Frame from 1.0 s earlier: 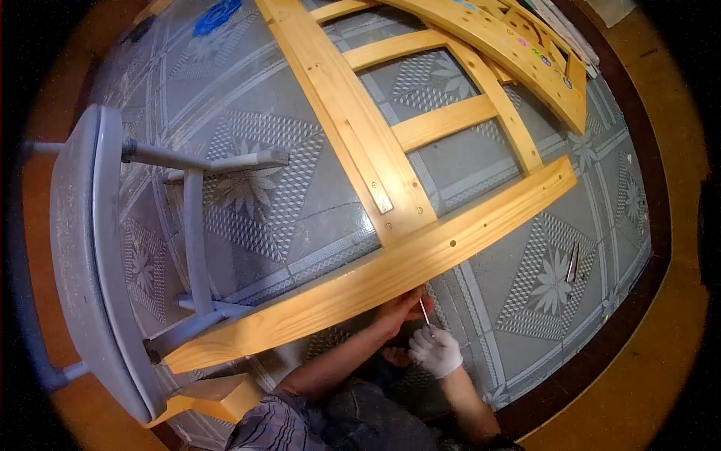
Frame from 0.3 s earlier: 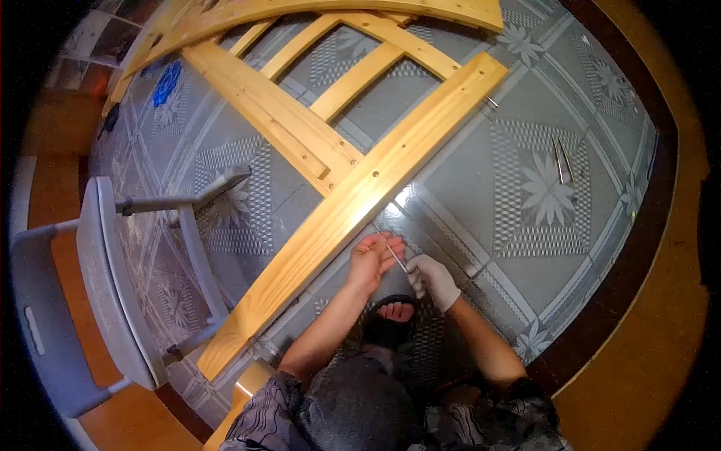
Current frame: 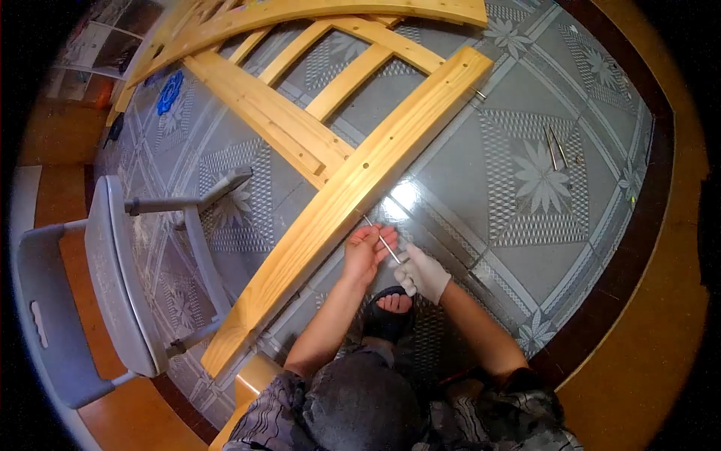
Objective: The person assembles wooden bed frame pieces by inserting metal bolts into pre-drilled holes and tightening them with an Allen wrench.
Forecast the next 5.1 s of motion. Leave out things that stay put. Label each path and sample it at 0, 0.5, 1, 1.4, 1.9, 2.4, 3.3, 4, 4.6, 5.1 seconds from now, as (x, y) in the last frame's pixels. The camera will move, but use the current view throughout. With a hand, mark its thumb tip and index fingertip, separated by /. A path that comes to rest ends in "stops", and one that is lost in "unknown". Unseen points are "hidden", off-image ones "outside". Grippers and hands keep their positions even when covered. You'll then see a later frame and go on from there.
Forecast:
right hand: (410, 246)/(395, 265) (419, 232)/(408, 257) (410, 239)/(413, 258) (415, 235)/(407, 252) (393, 252)/(398, 264) (396, 247)/(401, 263) (402, 250)/(405, 267) (392, 260)/(404, 265) (409, 237)/(406, 263) (407, 239)/(411, 261)

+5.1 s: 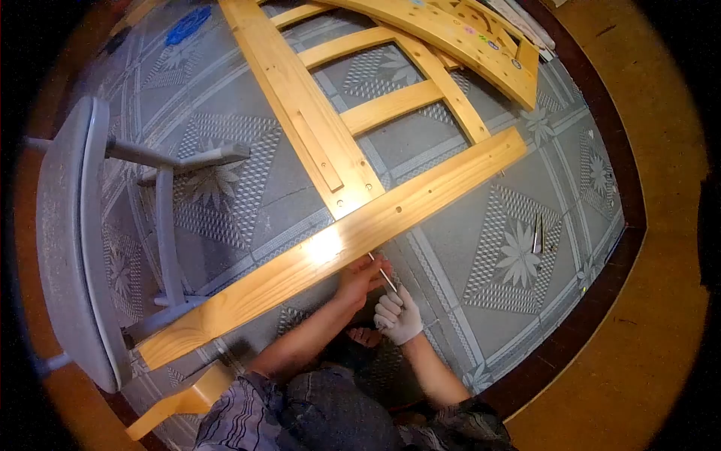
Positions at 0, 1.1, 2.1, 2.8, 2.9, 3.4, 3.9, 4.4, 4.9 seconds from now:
right hand: (404, 285)/(404, 307) (391, 301)/(389, 311) (399, 309)/(399, 306) (407, 295)/(405, 316) (408, 292)/(408, 312) (406, 299)/(398, 307) (415, 303)/(398, 318) (404, 299)/(408, 311) (399, 312)/(404, 304)

